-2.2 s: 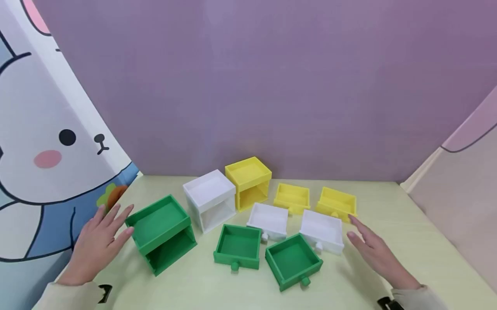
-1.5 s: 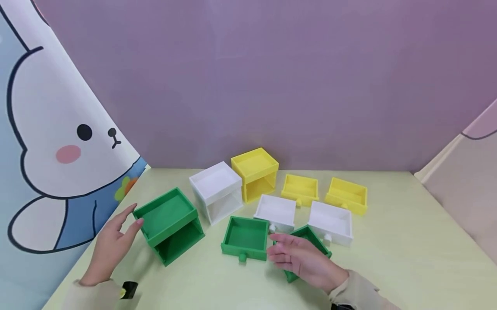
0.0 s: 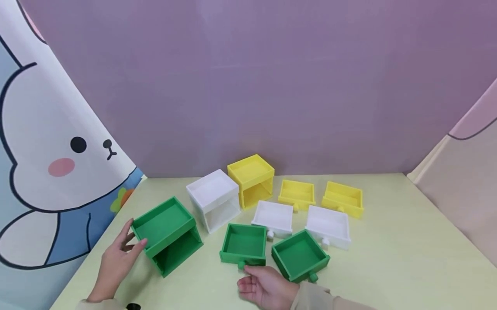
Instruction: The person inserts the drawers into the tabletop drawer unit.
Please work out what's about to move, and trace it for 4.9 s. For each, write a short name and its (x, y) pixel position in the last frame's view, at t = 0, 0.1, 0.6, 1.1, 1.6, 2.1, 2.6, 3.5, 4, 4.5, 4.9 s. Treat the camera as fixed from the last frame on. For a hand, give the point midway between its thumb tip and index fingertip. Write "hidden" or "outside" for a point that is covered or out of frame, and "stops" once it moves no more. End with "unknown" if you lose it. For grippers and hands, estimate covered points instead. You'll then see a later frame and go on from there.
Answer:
green plastic drawer: (244, 244) (244, 244) (245, 242) (241, 248) (231, 256) (218, 261) (202, 268) (189, 268) stops
right hand: (241, 273) (240, 271) (240, 263) (242, 263) (238, 272) (226, 276) (212, 282) (196, 282) stops

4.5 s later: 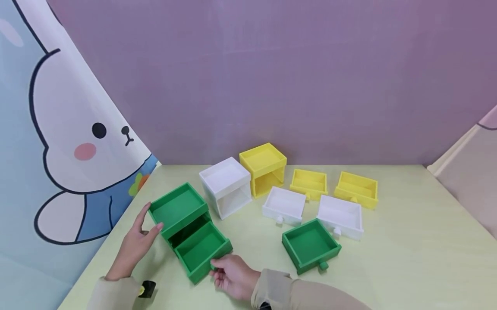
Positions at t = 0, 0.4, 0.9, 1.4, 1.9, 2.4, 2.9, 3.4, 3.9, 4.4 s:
green plastic drawer: (203, 251) (201, 250) (200, 248) (197, 244) (198, 244) (197, 243) (196, 241) (194, 240) (193, 239) (192, 237)
right hand: (210, 263) (208, 262) (205, 261) (202, 258) (205, 259) (205, 254) (202, 252) (199, 245) (196, 242) (195, 240)

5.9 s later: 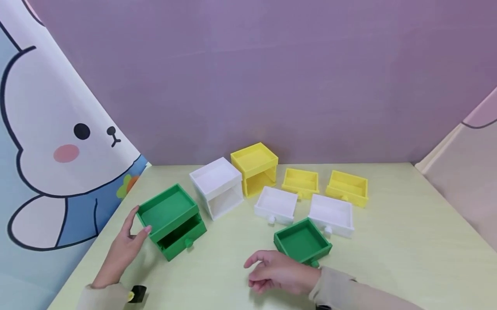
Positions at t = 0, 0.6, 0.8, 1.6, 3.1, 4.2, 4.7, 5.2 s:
green plastic drawer: (302, 242) (302, 242) (302, 242) (304, 245) (271, 240) (209, 248) (197, 244) (191, 245)
right hand: (245, 274) (299, 276) (311, 274) (318, 270) (287, 260) (224, 263) (210, 259) (200, 265)

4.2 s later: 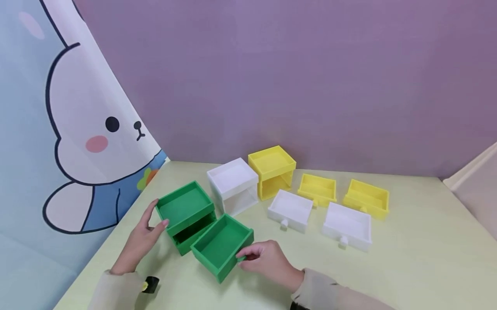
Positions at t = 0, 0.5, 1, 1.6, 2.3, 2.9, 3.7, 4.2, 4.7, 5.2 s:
green plastic drawer: (222, 246) (211, 240) (205, 242) (199, 241) (198, 242) (203, 239) (200, 237) (202, 237) (201, 237) (197, 232)
right hand: (236, 263) (222, 257) (212, 263) (207, 258) (209, 256) (214, 251) (206, 253) (207, 253) (205, 251) (201, 243)

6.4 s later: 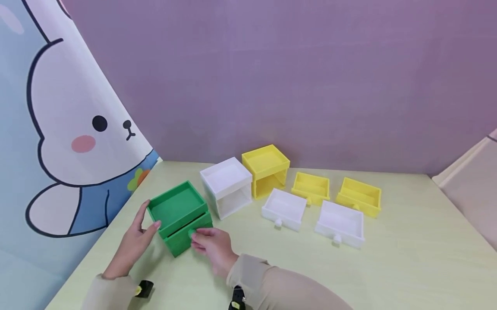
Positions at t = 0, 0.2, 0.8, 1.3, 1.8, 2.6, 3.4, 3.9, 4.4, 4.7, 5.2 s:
green plastic drawer: (189, 232) (190, 233) (190, 230) (198, 223) stops
white plastic drawer: (284, 208) (284, 208) (284, 208) (284, 208) (284, 208) (284, 207) (277, 218) (269, 217) (259, 214) (252, 215) (244, 214)
left hand: (152, 210) (152, 210) (153, 209) (154, 203) (210, 172) (207, 181) stops
right hand: (190, 235) (191, 234) (191, 232) (236, 220) (274, 221) (278, 226) (279, 229) (275, 229) (266, 226) (259, 227) (250, 226)

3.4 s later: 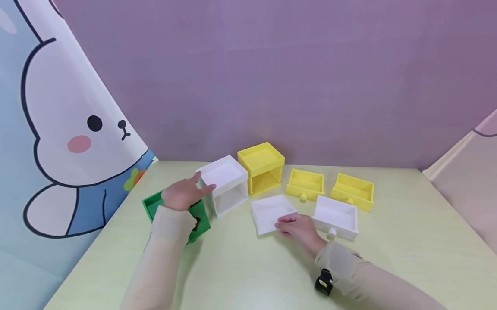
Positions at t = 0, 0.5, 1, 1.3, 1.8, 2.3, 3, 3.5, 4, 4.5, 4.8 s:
white plastic drawer: (273, 213) (265, 212) (256, 210) (249, 211) (241, 210) (238, 208) (237, 212) stops
right hand: (275, 225) (272, 225) (262, 222) (256, 223) (247, 222) (243, 219) (244, 223) (243, 223) (243, 228) (244, 226) (245, 224)

